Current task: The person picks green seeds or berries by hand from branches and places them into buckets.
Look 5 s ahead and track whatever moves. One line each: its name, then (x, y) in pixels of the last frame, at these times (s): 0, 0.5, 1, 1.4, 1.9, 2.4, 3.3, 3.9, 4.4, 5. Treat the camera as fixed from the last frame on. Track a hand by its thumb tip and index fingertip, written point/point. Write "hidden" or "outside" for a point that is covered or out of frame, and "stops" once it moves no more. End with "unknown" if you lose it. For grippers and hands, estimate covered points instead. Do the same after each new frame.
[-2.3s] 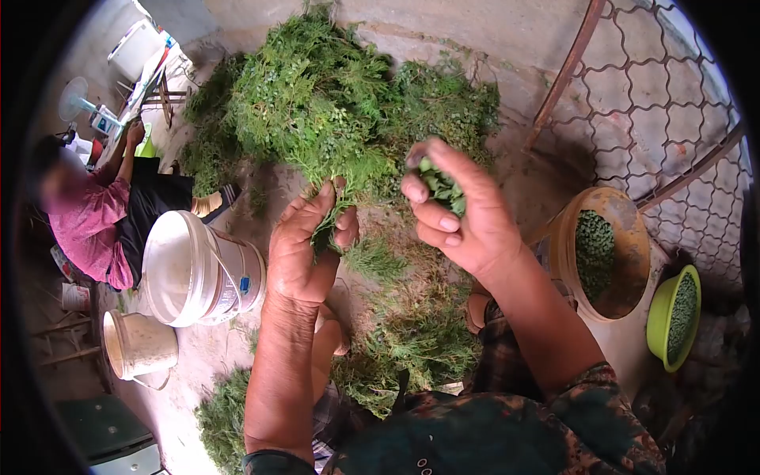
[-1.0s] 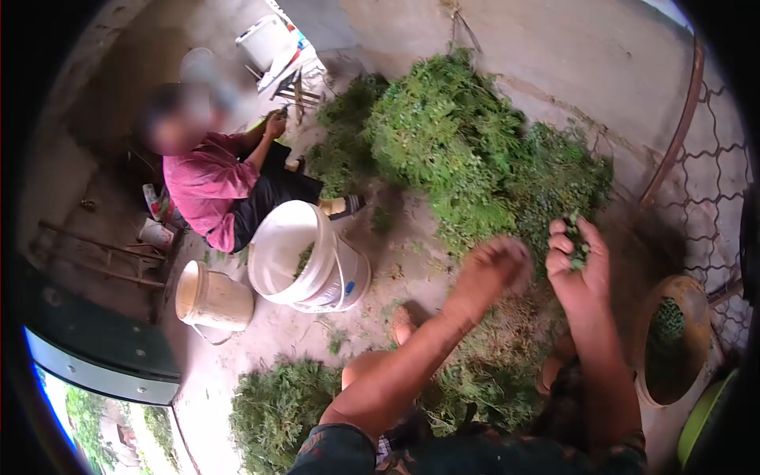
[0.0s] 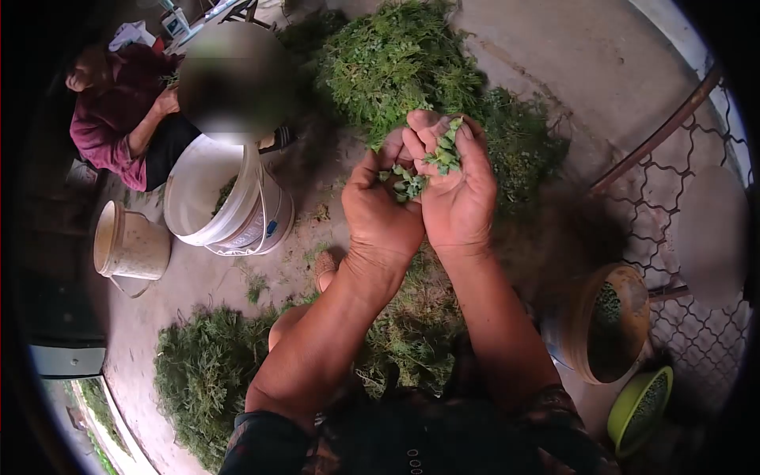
handful of green seeds: (430, 166) (436, 177) (441, 173) (435, 168) (454, 195) (479, 195) (490, 189) (480, 198) (464, 208) (461, 205)
left hand: (371, 153)/(393, 146) (406, 157)/(430, 143) (405, 153)/(435, 136) (407, 145)/(436, 129) (402, 131)/(442, 106) (478, 191)/(487, 165) (479, 210)/(501, 198) (474, 173)/(473, 173) (449, 154)/(450, 155) (451, 179)/(449, 177)
right hand: (466, 130)/(451, 118) (468, 134)/(456, 124) (485, 132)/(456, 116) (510, 146)/(480, 123) (480, 172)/(455, 148) (502, 171)/(485, 150) (510, 171)/(491, 156) (500, 174)/(484, 165) (472, 173)/(462, 172) (474, 176)/(465, 173)

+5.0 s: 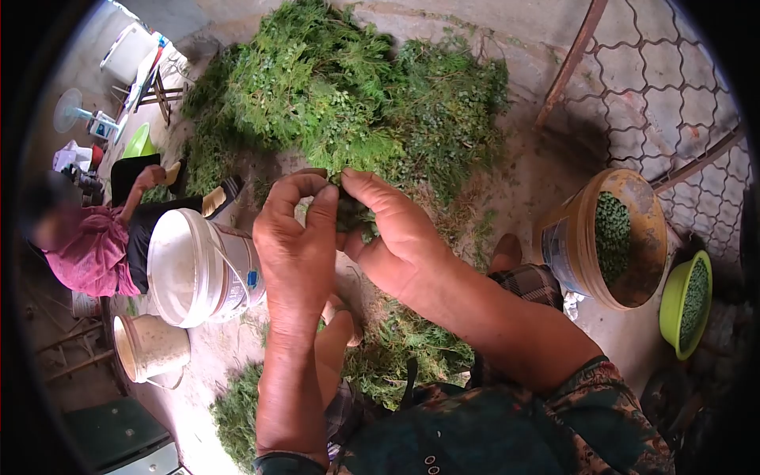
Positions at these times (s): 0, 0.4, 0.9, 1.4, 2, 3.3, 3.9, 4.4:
handful of green seeds: (353, 214) (345, 217) (358, 200) (374, 185) (367, 200) (641, 156) hidden hidden
left hand: (328, 193)/(327, 189) (309, 181)/(314, 182) (293, 196)/(287, 170) (379, 211)/(378, 187) (334, 176)/(336, 171) (376, 192)/(378, 181) (452, 267)/(455, 261) (440, 223)/(438, 221)
right hand: (351, 175)/(343, 175) (348, 178)/(334, 175) (344, 163)/(328, 165) (379, 145)/(353, 158) (375, 145)/(352, 169) (661, 118)/(645, 127) (563, 254)/(546, 263) (486, 241)/(480, 246)

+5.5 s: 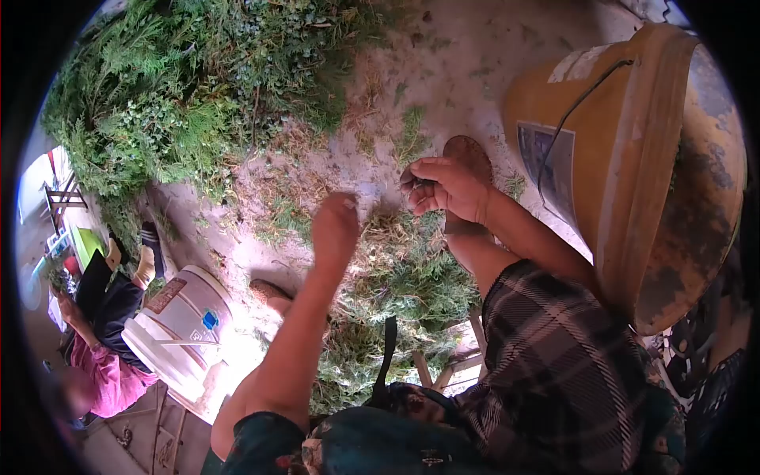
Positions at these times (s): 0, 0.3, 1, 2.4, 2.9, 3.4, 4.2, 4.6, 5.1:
handful of green seeds: hidden hidden hidden (430, 165) (422, 179) (423, 176) (425, 184) (426, 192) (422, 186)
left hand: (355, 208)/(350, 193) (324, 119)/(309, 115) (366, 151)/(376, 135) (306, 173)/(305, 164) (274, 161)/(270, 157) (289, 150)/(287, 147) (366, 169)/(363, 155) (295, 164)/(290, 165) (367, 179)/(368, 174)
right hand: (415, 165)/(406, 178) (418, 164)/(409, 175) (417, 149)/(412, 151) (434, 147)/(419, 158) (423, 159)/(414, 170) (425, 157)/(416, 169) (421, 161)/(410, 180) (415, 173)/(412, 190) (417, 167)/(406, 183)

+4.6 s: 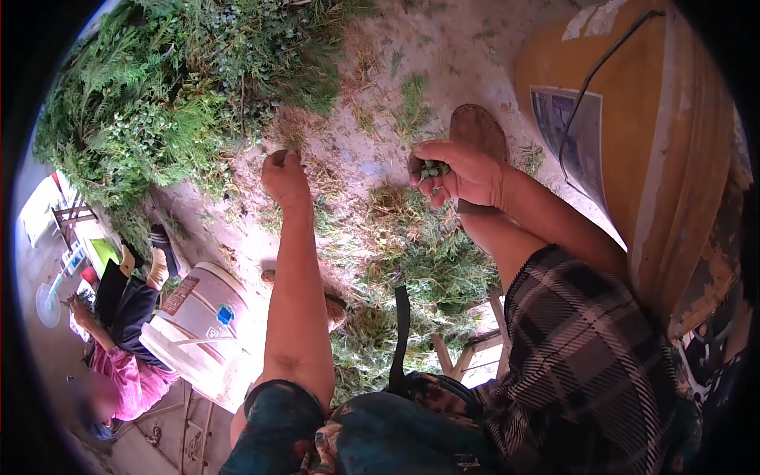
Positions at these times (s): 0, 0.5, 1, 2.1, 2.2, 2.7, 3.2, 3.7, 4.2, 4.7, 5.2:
handful of green seeds: (432, 170) (428, 164) (430, 169) (426, 170) (427, 172) (425, 172) (426, 154) (428, 138) (429, 142) (432, 145) (435, 149)
small twig with green seeds: hidden hidden hidden hidden hidden (287, 143) (370, 136) (391, 139) (403, 144) (405, 147) (398, 144)
left hand: (292, 150)/(288, 152) (365, 160)/(366, 155) (283, 157)/(277, 165) (295, 140)/(286, 134) (266, 133)/(252, 140) (286, 150)/(290, 138) (367, 138)/(374, 127) (389, 137)/(395, 130) (402, 144)/(397, 139) (404, 148)/(410, 152) (397, 142)/(402, 142)
right hand: (419, 150)/(417, 168) (420, 142)/(409, 160) (420, 151)/(413, 168) (419, 149)/(408, 163) (420, 151)/(411, 166) (415, 151)/(408, 166) (402, 141)/(400, 143) (409, 144)/(408, 135) (414, 150)/(414, 140) (414, 139)/(412, 137) (407, 142)/(412, 153)

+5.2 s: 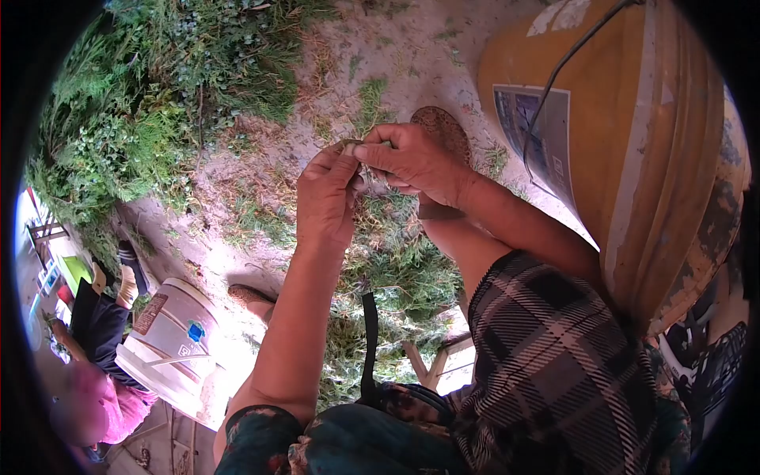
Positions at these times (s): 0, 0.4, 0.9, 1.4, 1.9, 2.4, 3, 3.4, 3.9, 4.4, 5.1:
handful of green seeds: (392, 155) (395, 159) (393, 168) (391, 177) hidden hidden hidden (374, 152) (388, 165) (386, 168) (397, 173)
small green sprig: hidden hidden hidden (234, 143) (314, 154) (348, 159) (360, 165) (342, 176) hidden hidden hidden
left hand: (353, 150)/(359, 149) (336, 143)/(344, 143) (334, 149)/(337, 144) (241, 146)/(230, 135) (307, 150)/(311, 148) (337, 157)/(341, 154) (352, 165)/(347, 174) (348, 178)/(346, 183) (246, 152)/(250, 148) (337, 172)/(337, 157) (240, 140)/(235, 138)
right hand: (362, 149)/(368, 161) (380, 128)/(377, 146) (364, 171)/(368, 182) (375, 157)/(369, 169) (351, 142)/(346, 142) (360, 152)/(352, 146) (360, 142)/(357, 143) (354, 167)/(352, 165) (370, 142)/(371, 152) (374, 139)/(363, 160) (380, 149)/(378, 167)

